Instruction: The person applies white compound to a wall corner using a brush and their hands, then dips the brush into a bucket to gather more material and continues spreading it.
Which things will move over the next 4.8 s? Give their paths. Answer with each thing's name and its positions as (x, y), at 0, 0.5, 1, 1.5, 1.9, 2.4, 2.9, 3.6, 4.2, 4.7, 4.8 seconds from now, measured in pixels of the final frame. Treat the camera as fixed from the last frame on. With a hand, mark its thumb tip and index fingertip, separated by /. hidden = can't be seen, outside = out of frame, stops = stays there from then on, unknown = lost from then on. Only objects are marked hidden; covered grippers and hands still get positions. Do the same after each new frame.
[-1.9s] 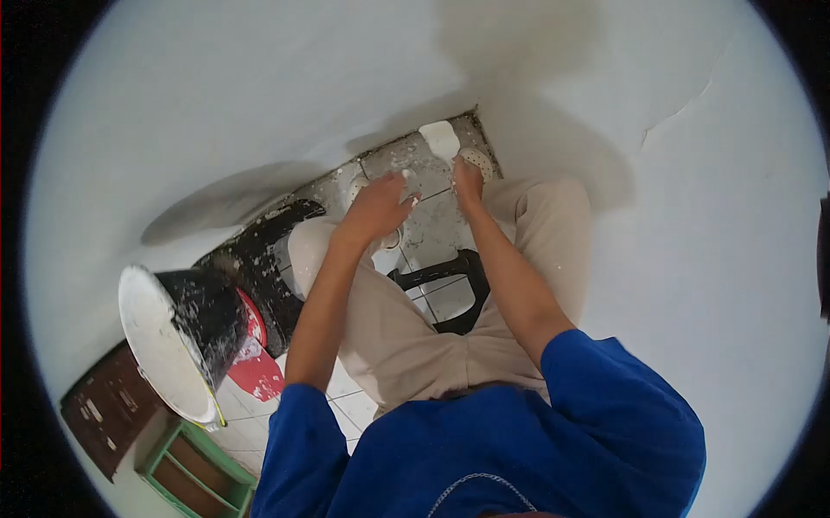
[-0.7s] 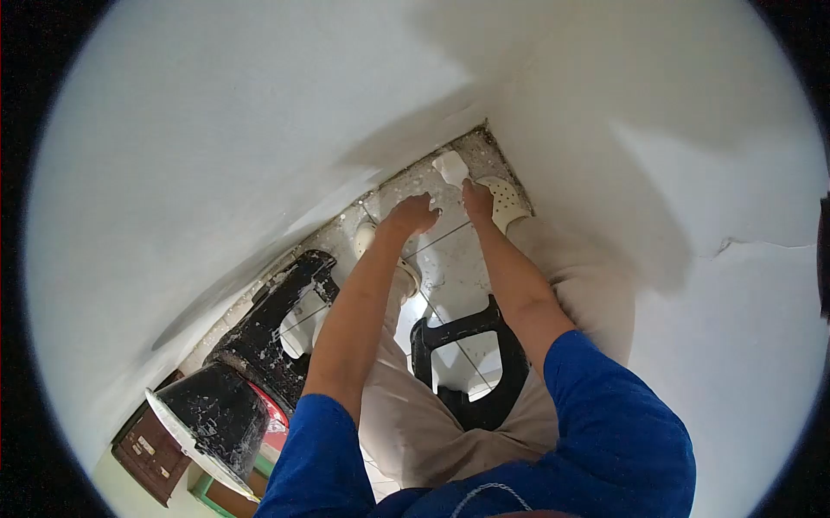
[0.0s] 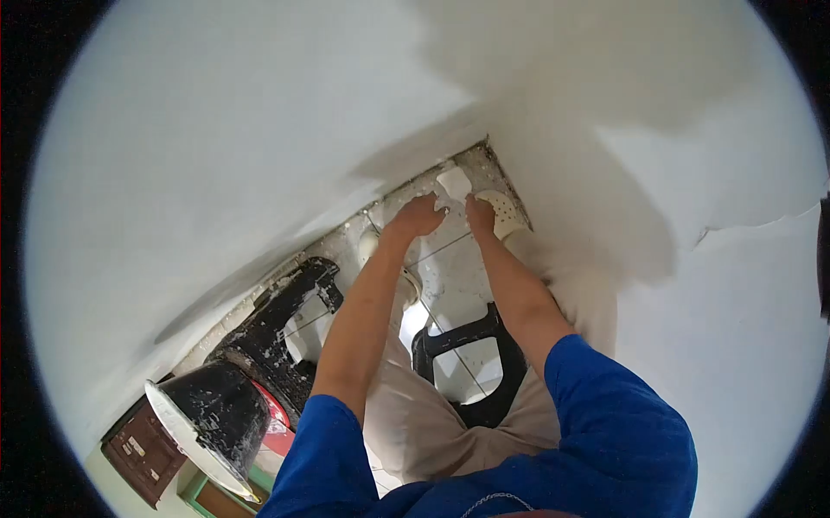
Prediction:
white paint-covered brush: (460, 190) (458, 193) (459, 175) (460, 179) (459, 179) (463, 180) (457, 178) (461, 189) (465, 185) (455, 177) (453, 175)
left hand: (444, 209)/(432, 199) (449, 225)/(436, 219) (457, 207)/(445, 197) (454, 199)/(443, 191) (449, 198)/(437, 192) (456, 197)/(441, 189) (451, 200)/(437, 193) (440, 197)/(426, 187) (436, 201)/(422, 190) (425, 204)/(412, 193) (424, 204)/(409, 194)
right hand: (468, 195)/(468, 210) (469, 199)/(469, 213) (465, 182)/(469, 187) (463, 184)/(466, 194) (465, 186)/(472, 193) (471, 184)/(477, 191) (460, 184)/(469, 192) (467, 194)/(473, 204) (473, 189)/(478, 200) (458, 185)/(463, 196) (458, 181)/(464, 191)

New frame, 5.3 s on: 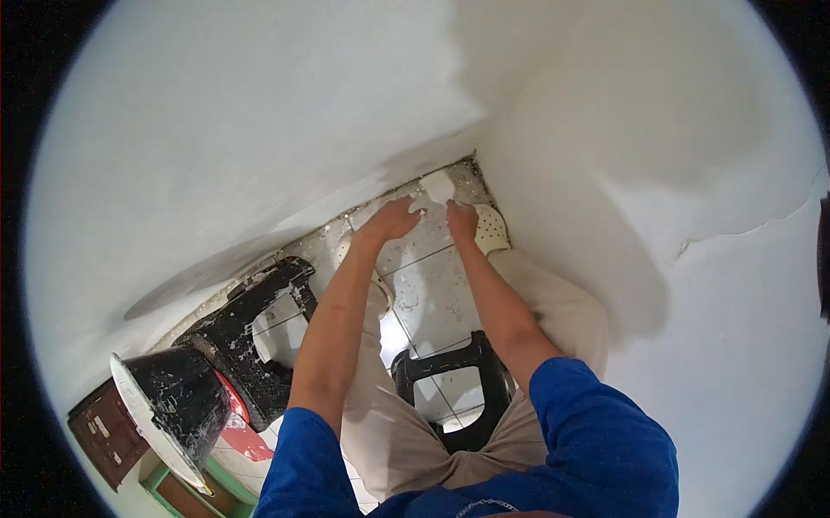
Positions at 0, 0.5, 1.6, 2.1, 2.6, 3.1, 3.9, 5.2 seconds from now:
white paint-covered brush: (442, 194) (438, 191) (434, 187) (447, 200) (436, 183) (442, 187) (443, 170) (442, 173)
left hand: (424, 214)/(413, 202) (406, 209)/(393, 198) (404, 210)/(393, 201) (417, 206)/(403, 197) (411, 211)/(400, 202) (428, 216)/(410, 202) (416, 211)/(402, 198) (417, 226)/(403, 212)
right hand: (451, 201)/(455, 214) (441, 196)/(443, 208) (437, 191)/(438, 200) (451, 206)/(453, 220) (438, 187)/(440, 200) (449, 202)/(451, 216) (448, 177)/(446, 192) (454, 186)/(449, 205)

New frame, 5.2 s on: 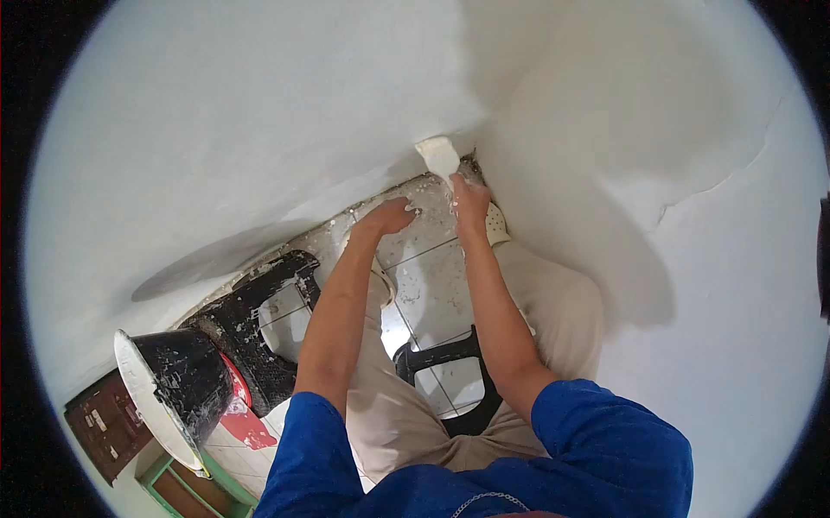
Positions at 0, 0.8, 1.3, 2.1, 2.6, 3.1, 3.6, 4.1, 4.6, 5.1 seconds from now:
white paint-covered brush: (444, 164) (444, 162) (444, 191) (442, 173) (439, 188) (435, 181) (441, 191) (434, 168) (439, 195) (428, 168)
right hand: (455, 177)/(450, 194) (453, 172)/(447, 186) (450, 198)/(450, 211) (455, 185)/(452, 198) (440, 197)/(448, 198) (436, 194)/(445, 188) (441, 206)/(452, 202) (434, 177)/(445, 183) (442, 205)/(451, 210) (433, 181)/(438, 190)

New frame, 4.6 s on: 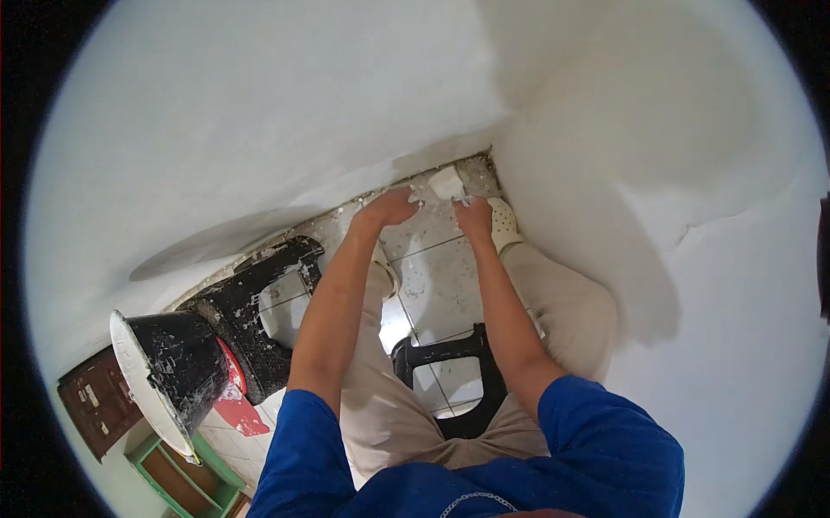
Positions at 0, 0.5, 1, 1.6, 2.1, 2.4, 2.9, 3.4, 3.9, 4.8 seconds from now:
white paint-covered brush: (453, 190) (444, 162) (466, 188) (485, 155) (470, 165) (485, 151) (442, 164) (444, 168) (450, 180) (443, 169)
left hand: (422, 206)/(410, 193) (421, 199)/(410, 187) (428, 200)/(415, 188) (446, 197)/(432, 186) (443, 193)/(431, 183) (439, 197)/(427, 183) (435, 196)/(423, 183) (429, 202)/(420, 189) (432, 201)/(424, 191) (431, 206)/(429, 205)
right hand: (454, 201)/(463, 206) (449, 176)/(453, 186) (466, 199)/(473, 209) (491, 169)/(495, 182) (471, 175)/(476, 183) (490, 167)/(490, 177) (446, 176)/(451, 187) (451, 179)/(454, 188) (456, 185)/(460, 196) (459, 178)/(462, 191)

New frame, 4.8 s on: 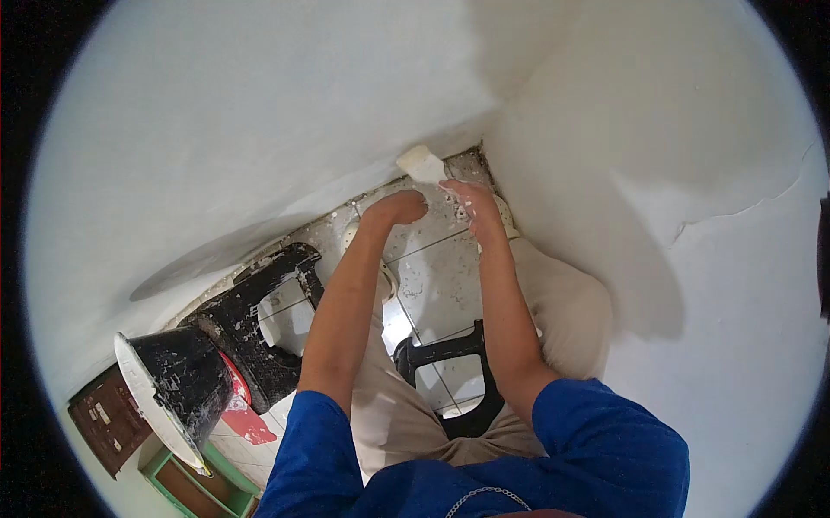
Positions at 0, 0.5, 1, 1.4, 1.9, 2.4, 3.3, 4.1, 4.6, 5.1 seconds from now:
white paint-covered brush: (431, 171) (446, 180) (471, 146) (472, 170) (483, 134) (431, 216) (171, 427) (157, 428) (149, 419) (148, 421)
left hand: (422, 208)/(420, 206) (427, 221)/(421, 213) (441, 205)/(435, 192) (437, 213)/(431, 200) (441, 217)/(436, 201) (310, 421)/(297, 387) (190, 476)/(174, 470) stops
right hand: (447, 179)/(451, 192) (452, 190)/(457, 198) (478, 153)/(478, 161) (476, 172)/(475, 180) (493, 151)/(489, 160) (461, 240)/(450, 244) (161, 425)/(152, 410) (147, 424)/(138, 411) (158, 424)/(146, 413) (166, 428)/(148, 416)

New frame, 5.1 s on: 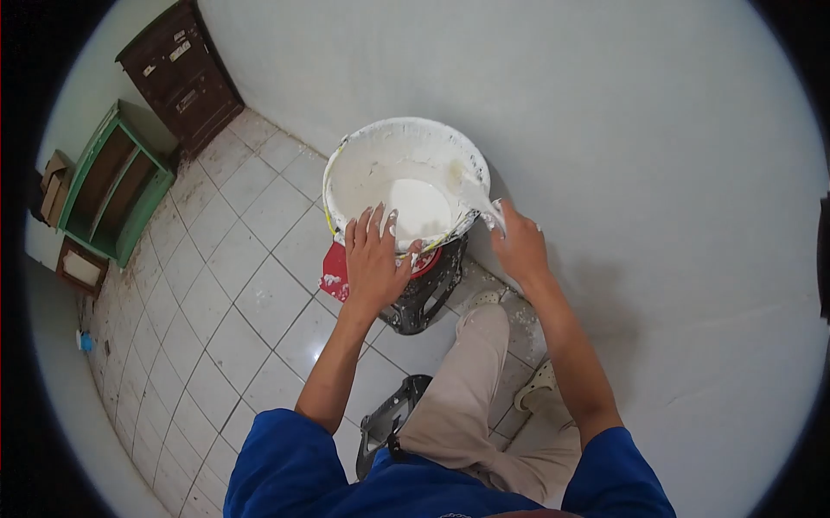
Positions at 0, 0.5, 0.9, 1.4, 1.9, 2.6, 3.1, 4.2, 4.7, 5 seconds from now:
white paint-covered brush: (476, 197) (472, 202) (477, 195) (479, 195) (477, 203) (585, 241) (621, 345) (573, 353) (576, 348) (576, 346)
right hand: (500, 228)/(502, 207) (503, 240)/(502, 213) (502, 237)/(506, 210) (504, 235)/(508, 210) (502, 237)/(506, 213) (597, 266)/(580, 273) (622, 362)/(609, 363) (576, 356)/(566, 362) (576, 353)/(570, 357) (576, 350)/(571, 355)

